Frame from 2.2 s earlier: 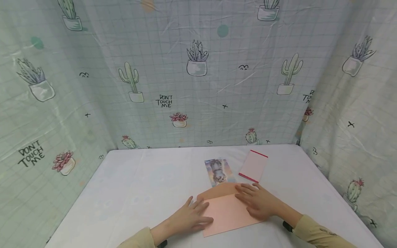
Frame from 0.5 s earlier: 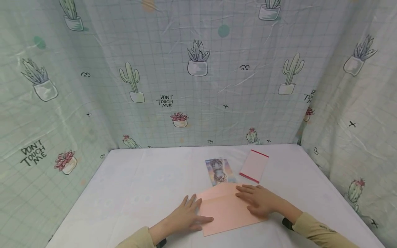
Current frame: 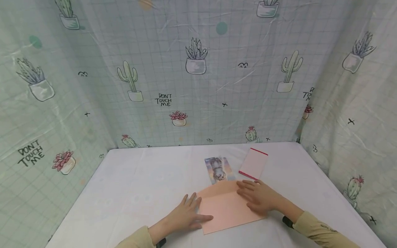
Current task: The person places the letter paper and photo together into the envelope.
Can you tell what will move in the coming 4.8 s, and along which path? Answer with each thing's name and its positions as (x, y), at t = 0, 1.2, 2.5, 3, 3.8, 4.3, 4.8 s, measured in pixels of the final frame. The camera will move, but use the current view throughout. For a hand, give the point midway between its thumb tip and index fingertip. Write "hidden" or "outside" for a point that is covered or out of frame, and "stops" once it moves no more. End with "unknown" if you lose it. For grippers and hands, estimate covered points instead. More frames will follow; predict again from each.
left hand: (206, 223) (203, 229) stops
right hand: (241, 197) (233, 176) (219, 164) stops

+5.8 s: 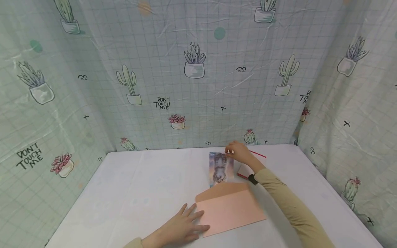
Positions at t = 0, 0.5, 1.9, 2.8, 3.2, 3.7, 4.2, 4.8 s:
kitten photo: (221, 169) (227, 167) (238, 164) (247, 174) (248, 174) (242, 178) (240, 181) (232, 185)
right hand: (225, 155) (234, 153) (255, 159) (264, 168) (264, 166) (256, 167) (255, 174) (249, 179)

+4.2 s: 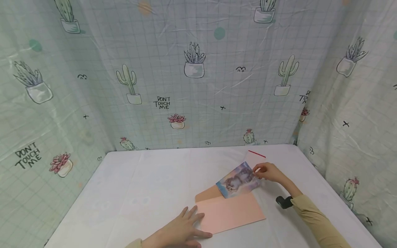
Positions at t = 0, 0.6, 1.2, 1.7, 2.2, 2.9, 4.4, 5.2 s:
kitten photo: (239, 180) (231, 185) (227, 188) (224, 190) (224, 190) (225, 192) (226, 199) (224, 199)
right hand: (254, 174) (248, 178) (243, 183) (241, 185) (236, 178) (238, 179) (238, 187) (237, 191)

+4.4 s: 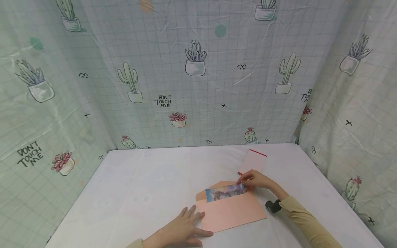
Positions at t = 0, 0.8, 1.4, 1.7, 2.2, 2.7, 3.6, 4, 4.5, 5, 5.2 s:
kitten photo: (227, 197) (225, 196) (224, 196) (223, 197) (223, 196) (222, 196) (215, 198) (213, 199) (212, 200) (213, 200) (221, 197)
left hand: (206, 241) (207, 241) (206, 241) (207, 241) (207, 240) (206, 240) (214, 239) (215, 240) (215, 240) (212, 238) (208, 237)
right hand: (240, 184) (238, 188) (238, 190) (237, 191) (236, 191) (231, 193) (220, 199) (220, 200) (219, 202) (222, 202) (224, 199)

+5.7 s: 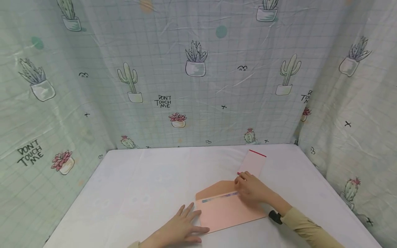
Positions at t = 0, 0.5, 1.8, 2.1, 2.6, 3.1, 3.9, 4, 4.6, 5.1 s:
pink letter paper with red edges: (252, 165) (252, 165) (252, 165) (252, 165) (251, 167) (251, 167) (251, 167) (250, 166) (259, 165) (261, 166)
right hand: (237, 189) (248, 176) (255, 157) (252, 157) (251, 159) (253, 158) (257, 156) (258, 154) (269, 150) (275, 153)

